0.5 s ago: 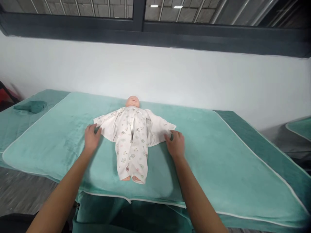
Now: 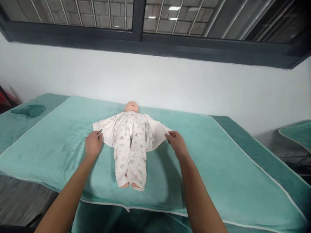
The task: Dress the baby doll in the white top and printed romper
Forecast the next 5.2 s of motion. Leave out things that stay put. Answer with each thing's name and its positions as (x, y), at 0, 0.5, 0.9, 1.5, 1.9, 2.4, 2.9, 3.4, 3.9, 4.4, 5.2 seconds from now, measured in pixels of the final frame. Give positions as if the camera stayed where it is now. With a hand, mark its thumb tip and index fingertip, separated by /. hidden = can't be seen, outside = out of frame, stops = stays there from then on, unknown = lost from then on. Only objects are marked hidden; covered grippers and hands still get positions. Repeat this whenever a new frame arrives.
white printed button-up baby top: (132, 127) (131, 129) (129, 129) (129, 131) (132, 131) (133, 131) (132, 134) (133, 134) (132, 133) (133, 134) (132, 131)
left hand: (101, 135)/(101, 135) (101, 135)/(100, 135) (100, 134)/(99, 134) (124, 135)/(126, 136) (130, 149)/(135, 149) (129, 123)/(132, 125) (134, 111)/(135, 113) (134, 110)/(134, 111) (133, 109)/(134, 111) (132, 112)/(133, 111) (132, 116)/(133, 118)
right hand: (164, 134)/(166, 134) (143, 133)/(141, 133) (136, 115)/(135, 115) (129, 111)/(127, 113) (140, 112)/(136, 113) (137, 118)/(140, 120) (136, 113)/(136, 114) (136, 112)/(135, 112) (134, 113)/(133, 114) (135, 114)/(135, 113) (134, 121)/(137, 123)

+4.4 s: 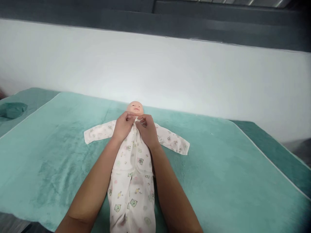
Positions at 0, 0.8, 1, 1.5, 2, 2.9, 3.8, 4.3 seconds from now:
left hand: (134, 117)/(135, 116) (134, 125)/(135, 128) (135, 129)/(136, 130) (136, 127)/(135, 127) (136, 127)/(136, 122) (136, 129)/(136, 129) (136, 144)/(135, 145) (137, 142)/(135, 141)
right hand: (138, 122)/(138, 119) (137, 133)/(142, 136) (140, 130)/(140, 135) (138, 130)/(138, 129) (136, 132)/(137, 128) (140, 129)/(141, 132) (138, 140)/(140, 143) (138, 142)/(137, 143)

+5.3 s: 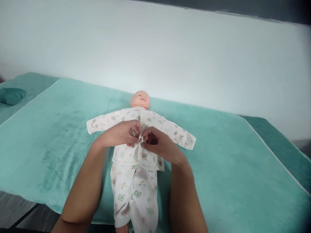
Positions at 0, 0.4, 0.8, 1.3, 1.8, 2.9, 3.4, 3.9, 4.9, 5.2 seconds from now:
left hand: (140, 140)/(141, 135) (140, 140)/(140, 133) (137, 141)/(140, 137) (141, 141)/(138, 136) (137, 143)/(141, 139) (142, 136)/(146, 131) (142, 137)/(142, 132) (136, 146)/(141, 143) (109, 165)/(114, 166) (95, 145)/(97, 136)
right hand: (142, 143)/(143, 139) (143, 143)/(145, 139) (142, 142)/(144, 141) (141, 140)/(146, 143) (140, 140)/(145, 141) (140, 139)/(146, 138) (142, 136)/(147, 135) (143, 132)/(145, 134) (145, 170)/(144, 171) (167, 162)/(165, 158)

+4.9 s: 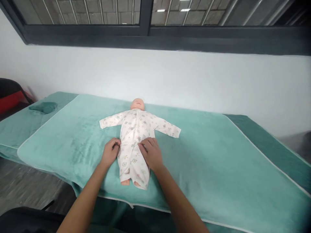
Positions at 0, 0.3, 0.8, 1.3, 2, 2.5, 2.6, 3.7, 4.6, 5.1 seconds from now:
left hand: (117, 146)/(120, 146) (107, 134)/(109, 129) (98, 122)/(101, 119) (96, 131)/(98, 126) (96, 130)/(99, 131) (96, 130)/(99, 131) (97, 130)/(99, 131) (97, 129)/(99, 130) (59, 188)/(60, 181) unknown
right hand: (140, 145)/(140, 147) (156, 141)/(156, 141) (177, 125)/(176, 124) (146, 179)/(147, 169) (133, 186)/(128, 179) (121, 181)/(124, 184) (128, 162)/(127, 163) (153, 127)/(152, 128) (159, 152)/(158, 152) (163, 171)/(162, 172)

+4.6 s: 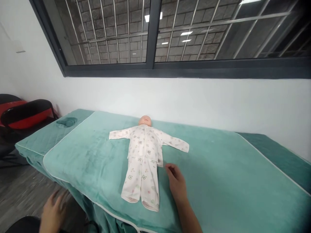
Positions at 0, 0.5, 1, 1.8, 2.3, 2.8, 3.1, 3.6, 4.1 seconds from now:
white romper with teal print: hidden hidden hidden (140, 154) (181, 156) (189, 160) stops
right hand: (167, 166)/(165, 167) (170, 185)/(170, 187) (160, 202)/(153, 194) (144, 154)/(150, 142) (177, 161)/(184, 149) (151, 126)/(148, 124) (146, 126)/(147, 125) (149, 125)/(149, 124) (150, 127)/(148, 127)

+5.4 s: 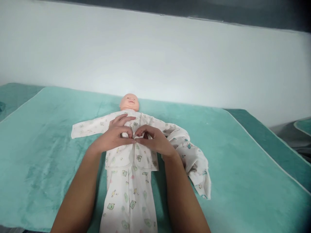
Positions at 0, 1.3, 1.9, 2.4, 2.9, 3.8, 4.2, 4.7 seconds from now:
baby doll: (130, 144) (130, 144) (130, 144) (130, 144) (128, 139) (137, 138) (131, 139) (135, 137)
white printed button-up baby top: (132, 139) (146, 139) (100, 142) (101, 139) (103, 139) (108, 138) (106, 140) (109, 137)
left hand: (135, 140)/(130, 142) (81, 129)/(91, 121) (102, 117)/(106, 117) (101, 116)/(104, 119) (99, 116)/(102, 117) (97, 121)/(98, 111) (97, 112)/(101, 109) (103, 115)/(107, 117)
right hand: (136, 137)/(136, 136) (174, 138)/(175, 134) (144, 117)/(139, 112) (124, 112)/(120, 109) (119, 120)/(113, 119) (119, 116)/(120, 112) (105, 120)/(107, 116) (159, 125)/(155, 119)

